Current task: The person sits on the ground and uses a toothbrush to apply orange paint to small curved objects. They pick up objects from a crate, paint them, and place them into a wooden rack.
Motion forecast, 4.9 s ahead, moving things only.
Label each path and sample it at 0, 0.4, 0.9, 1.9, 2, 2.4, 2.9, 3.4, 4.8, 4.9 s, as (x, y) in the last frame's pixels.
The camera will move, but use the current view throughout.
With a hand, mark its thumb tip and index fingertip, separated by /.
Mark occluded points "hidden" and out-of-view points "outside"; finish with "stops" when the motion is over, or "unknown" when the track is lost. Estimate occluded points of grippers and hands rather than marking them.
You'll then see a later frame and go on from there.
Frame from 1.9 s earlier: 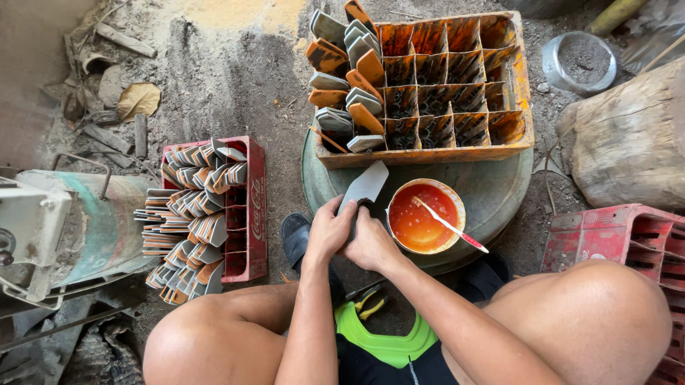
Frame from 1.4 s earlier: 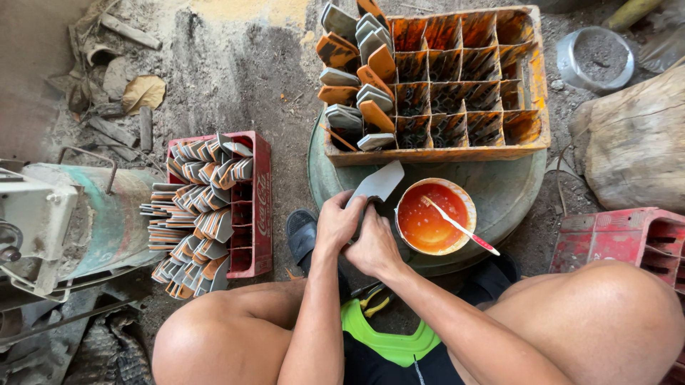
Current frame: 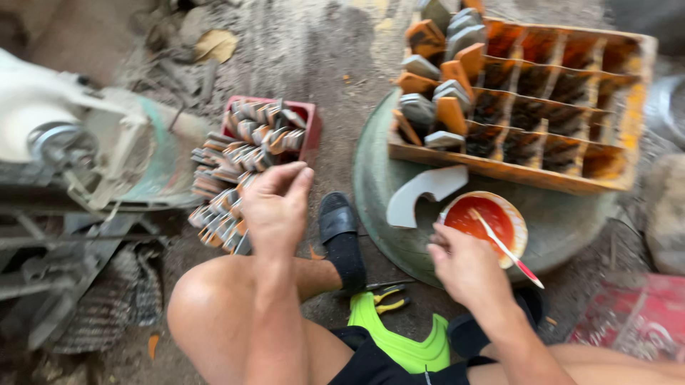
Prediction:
stack of gray and orange curved pieces: hidden hidden hidden hidden hidden hidden hidden (275, 135) (281, 183) (321, 244)
left hand: (309, 174)/(302, 166) (184, 164)/(192, 153) (294, 138)/(267, 130) (282, 142)/(265, 136) (283, 143)/(265, 138) (268, 128)/(264, 137) (253, 140)/(253, 144) (280, 137)/(269, 145) (238, 206)/(243, 196) (260, 257)/(257, 232)
right hand: (431, 245)/(435, 223) (402, 251)/(411, 250) (398, 262)/(401, 248) (416, 255)/(421, 243) (417, 255)/(422, 242) (417, 255)/(422, 241) (417, 258)/(423, 244) (415, 264)/(420, 247) (411, 190)/(379, 173) (409, 236)/(342, 224)

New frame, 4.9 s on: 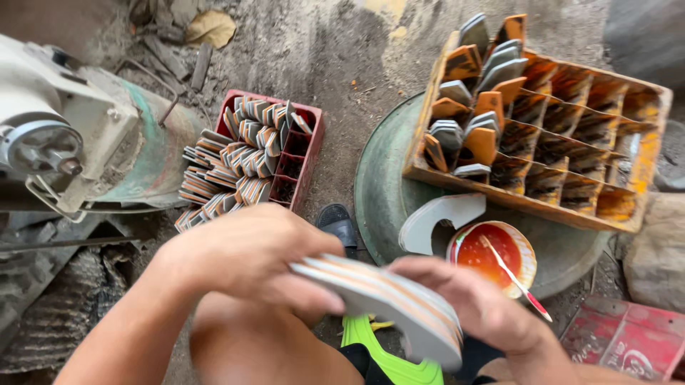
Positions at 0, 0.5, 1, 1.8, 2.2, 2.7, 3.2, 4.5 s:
stack of gray and orange curved pieces: (385, 302) (398, 322) (392, 325) (428, 349) (428, 353) (424, 357) (460, 243) (477, 239)
left hand: (323, 306)/(315, 273) (366, 367)/(414, 318) (394, 349)/(406, 333) outside/(436, 372) outside/(433, 369) outside/(425, 374) (431, 250)/(418, 248) (449, 249)/(440, 237)
right hand: (494, 319)/(399, 279) (381, 373)/(390, 337) (415, 370)/(427, 315) (417, 307)/(411, 275) (418, 311)/(411, 278) (448, 314)/(432, 288) (493, 231)/(487, 230) (503, 253)/(514, 234)

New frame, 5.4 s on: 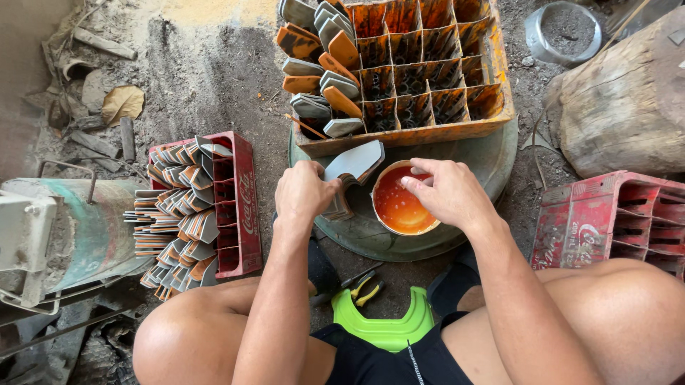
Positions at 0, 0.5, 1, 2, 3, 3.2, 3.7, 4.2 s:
red and white toothbrush: (426, 180) (416, 186) (415, 188) (419, 189) (434, 197) stops
gray curved piece: hidden hidden hidden hidden (358, 197) (369, 232) (373, 239) (454, 203)
orange curved piece with black marks: hidden hidden hidden hidden hidden (355, 212) (360, 213) (393, 256)
left hand: (337, 182)/(321, 177) (338, 183)/(321, 181) (336, 181)/(318, 182) (336, 179)/(316, 179) (359, 229)/(331, 223) (358, 247)/(373, 245) (343, 244)/(361, 247) (346, 294)/(341, 288)
right hand: (406, 181)/(412, 159) (401, 189)/(409, 172) (402, 192)/(408, 174) (402, 194)/(407, 178) (377, 183)/(364, 184) (383, 214)/(367, 207) (396, 219)/(395, 185) (498, 176)/(503, 145)

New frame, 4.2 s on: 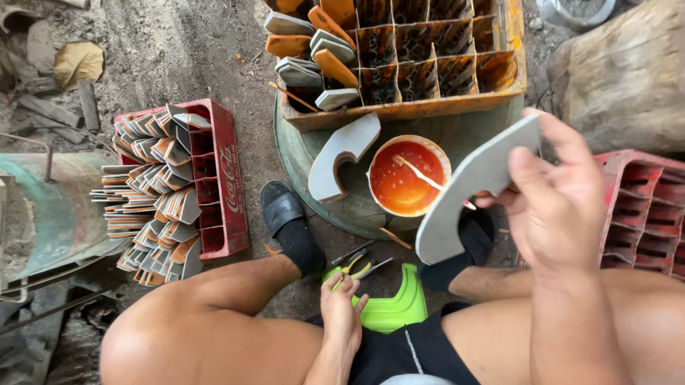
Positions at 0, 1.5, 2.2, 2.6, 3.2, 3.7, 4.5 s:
gray curved piece: (469, 184) (558, 212) (419, 273) (452, 269) (546, 170) (530, 197) (431, 242)
orange curved piece with black marks: (395, 237) (420, 245) (370, 272) (421, 269) (518, 155) (485, 156) (485, 156)
light gray curved piece: hidden (372, 240) (372, 240) (381, 246) (392, 253) (359, 248) (399, 234)
left hand: (347, 276)/(341, 269) (397, 259)/(394, 256) (355, 305)/(375, 276) (400, 250)/(420, 263) (390, 247)/(382, 260) (370, 260)/(360, 258) (396, 236)/(405, 238)
right hand: (521, 154)/(528, 118) (615, 201)/(626, 171) (405, 239)/(405, 237) (431, 307)/(412, 272) (518, 175)/(541, 166) (552, 156)/(545, 151) (462, 195)/(439, 192)

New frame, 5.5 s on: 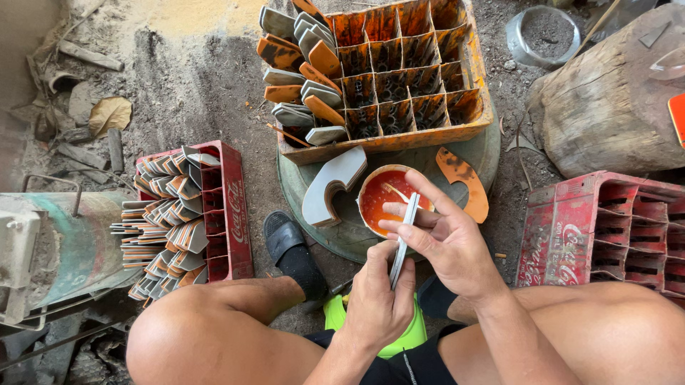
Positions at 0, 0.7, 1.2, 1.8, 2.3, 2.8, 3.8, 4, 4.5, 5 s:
red and white toothbrush: (398, 194) (398, 194) (389, 190) (377, 194) (363, 217) (408, 182) (386, 222) (374, 236) (383, 222) (386, 230)
gray curved piece: (406, 242) (355, 221) (291, 190) (289, 193) (289, 195) (280, 191) (279, 199) (284, 198) (288, 200) (291, 201)
light gray curved piece: (401, 240) (350, 218) (292, 192) (291, 195) (290, 198) (292, 194) (292, 202) (297, 201) (300, 203) (303, 204)
left hand: (412, 263)/(400, 242) (348, 258)/(343, 258) (277, 232)/(278, 233) (275, 237)/(274, 235) (275, 235)/(274, 234) (274, 229)/(288, 245) (275, 236)/(294, 248) (281, 235)/(301, 249) (285, 236)/(303, 247) (289, 236)/(306, 251)
right hand: (408, 229)/(411, 178) (435, 202)/(453, 179) (436, 221)/(428, 205) (426, 226)/(413, 210) (397, 245)/(394, 230) (476, 219)/(445, 223) (411, 239)/(404, 234) (398, 252)/(391, 244) (406, 245)/(406, 231) (413, 249)/(409, 233)

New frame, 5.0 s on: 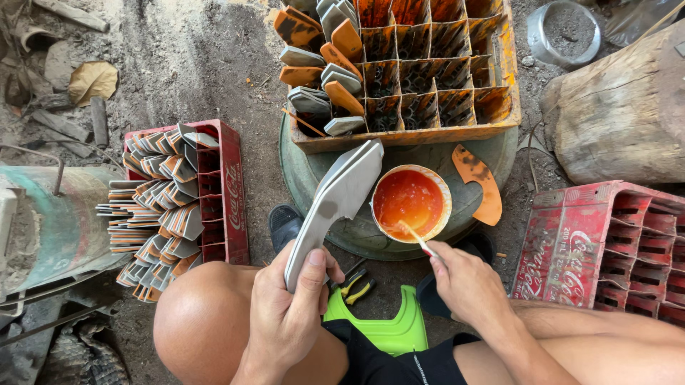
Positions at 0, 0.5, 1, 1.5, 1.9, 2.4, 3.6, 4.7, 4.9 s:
red and white toothbrush: (425, 246) (464, 267) (549, 192) (451, 190) (452, 179) (460, 204) (445, 218) (436, 229) (441, 198)
gray curved piece: (319, 210) (324, 208) (374, 203) (382, 201) (381, 202) (386, 202) (378, 205) (384, 215) (373, 208)
light gray curved piece: (326, 210) (331, 208) (381, 203) (389, 201) (388, 202) (394, 202) (385, 205) (391, 214) (380, 208)
left hand: (318, 251)/(334, 266) (323, 250)/(336, 267) (364, 236)/(389, 254) (375, 239)/(401, 255) (378, 246)/(401, 259) (383, 252)/(404, 262) (369, 246)/(393, 262) (327, 257)/(396, 264) (324, 249)/(388, 261)
right hand: (436, 257)/(430, 239) (483, 273)/(473, 262) (567, 233)/(560, 207) (482, 222)/(476, 187) (463, 211)/(461, 178) (472, 227)/(474, 197) (475, 250)/(462, 218) (457, 251)/(444, 220) (462, 231)/(458, 197)

